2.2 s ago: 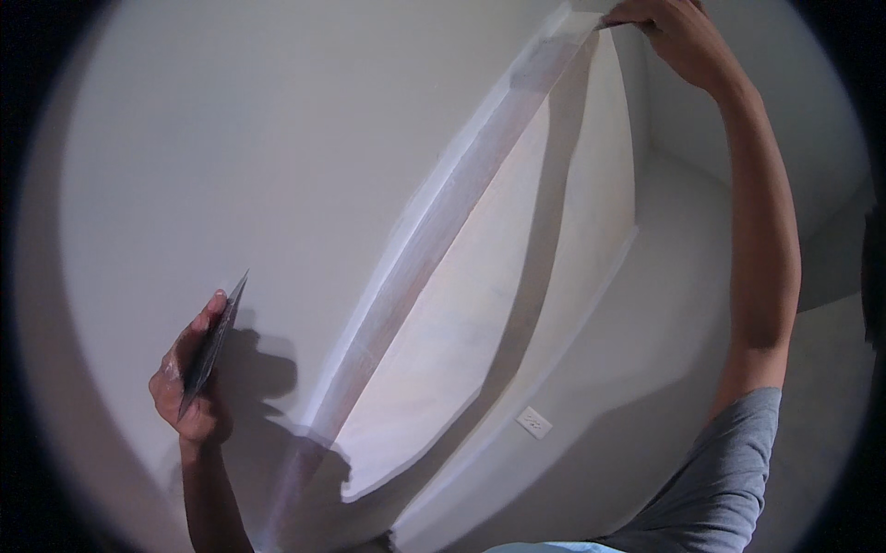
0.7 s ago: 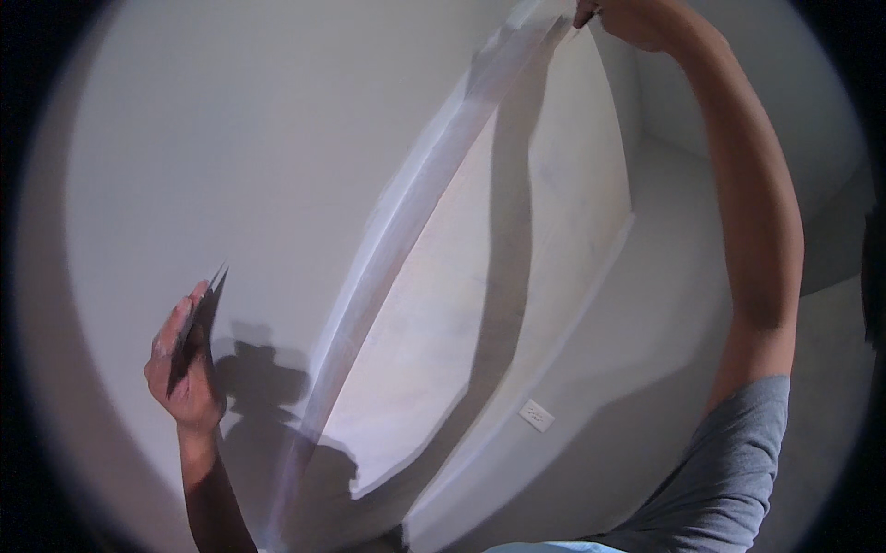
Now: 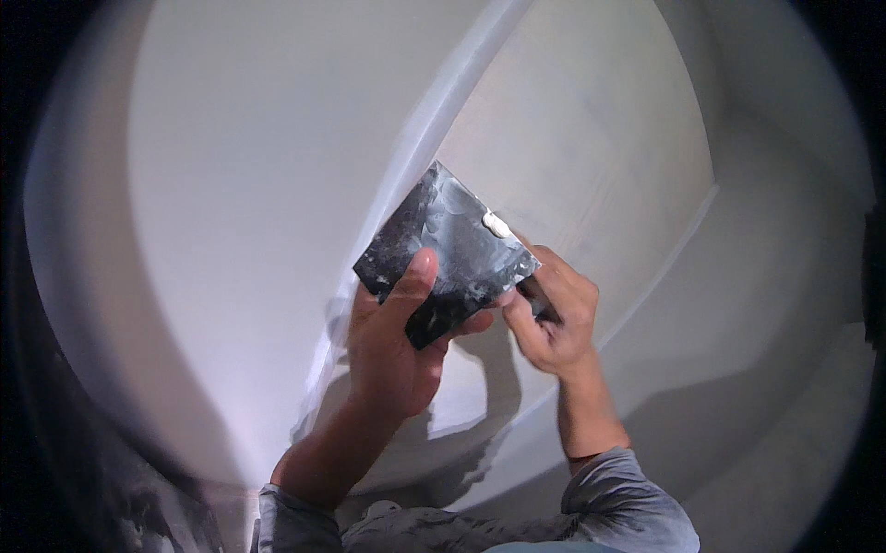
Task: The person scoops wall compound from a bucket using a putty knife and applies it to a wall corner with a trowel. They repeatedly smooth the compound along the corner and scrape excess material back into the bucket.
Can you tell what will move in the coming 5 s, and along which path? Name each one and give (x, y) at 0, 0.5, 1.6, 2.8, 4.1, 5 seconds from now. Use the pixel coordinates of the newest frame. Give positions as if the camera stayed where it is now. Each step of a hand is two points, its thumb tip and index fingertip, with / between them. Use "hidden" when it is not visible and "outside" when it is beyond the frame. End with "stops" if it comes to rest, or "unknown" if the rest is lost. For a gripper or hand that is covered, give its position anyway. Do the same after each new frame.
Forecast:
rectangular steel putty scraper: (443, 253) (443, 297) (350, 333) (360, 329) stops
rectangular steel putty scraper: (533, 283) (505, 329) (575, 85) (604, 89) (586, 109) (568, 106)
left hand: (421, 244)/(447, 230) (438, 321)/(468, 300) (367, 335)/(369, 316) (376, 330)/(375, 317) (374, 331)/(374, 324) (377, 336)/(374, 329)
right hand: (524, 286)/(528, 231) (542, 325)/(505, 283) (594, 75)/(574, 72) (627, 81)/(597, 85) (611, 103)/(585, 107) (582, 98)/(570, 98)

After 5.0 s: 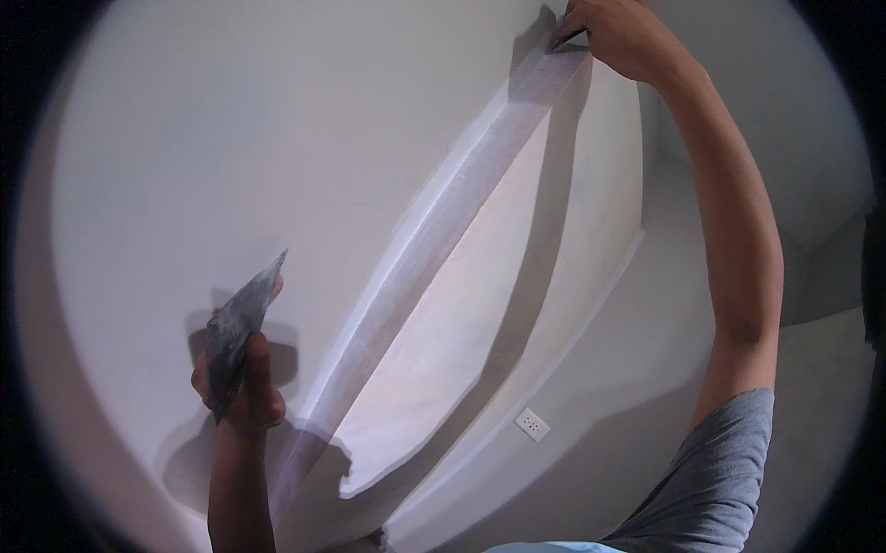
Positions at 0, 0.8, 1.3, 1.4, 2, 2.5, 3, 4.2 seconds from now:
rectangular steel putty scraper: (238, 329) (223, 305) (412, 430) (430, 425) (469, 412) (464, 425) (446, 443) (426, 430)
rectangular steel putty scraper: (568, 41) (684, 128) (507, 402) (502, 429) (503, 414) (470, 439) (464, 437) (440, 433)
left hand: (256, 340)/(252, 330) (243, 319)/(245, 288) (399, 438)/(394, 417) (422, 432)/(417, 417) (470, 413)/(455, 409) (468, 430)/(453, 417) (453, 444)/(445, 437) (428, 426)/(422, 426)
right hand: (589, 32)/(570, 35) (720, 147)/(690, 123) (506, 416)/(515, 401) (501, 439)/(510, 425) (507, 420)/(500, 415) (477, 435)/(467, 429) (468, 433)/(461, 429) (441, 435)/(432, 427)

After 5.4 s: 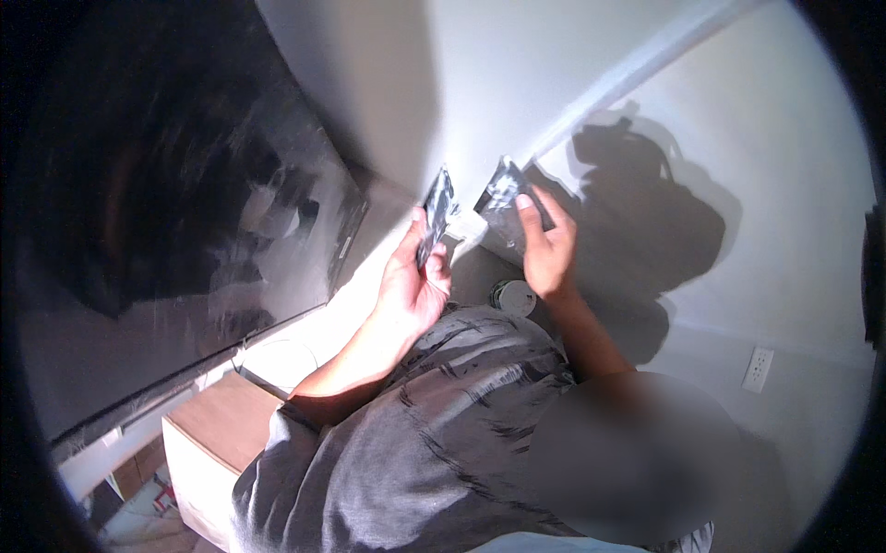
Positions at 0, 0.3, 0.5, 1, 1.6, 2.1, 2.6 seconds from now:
rectangular steel putty scraper: (436, 214) (401, 197) (421, 212) (428, 277) (402, 321) (366, 307) (360, 327)
rectangular steel putty scraper: (507, 205) (498, 225) (504, 221) (516, 211) (495, 256) (418, 244) (362, 325)
left hand: (412, 216)/(431, 224) (406, 217)/(421, 222) (422, 234)/(434, 245) (424, 299)/(438, 288) (410, 326)/(420, 321) (384, 309)/(381, 309) (401, 351)/(378, 339)
right hand: (525, 201)/(521, 187) (495, 237)/(479, 208) (478, 206)/(463, 181) (539, 170)/(513, 178) (493, 242)/(486, 248) (427, 241)/(424, 244) (367, 313)/(368, 319)

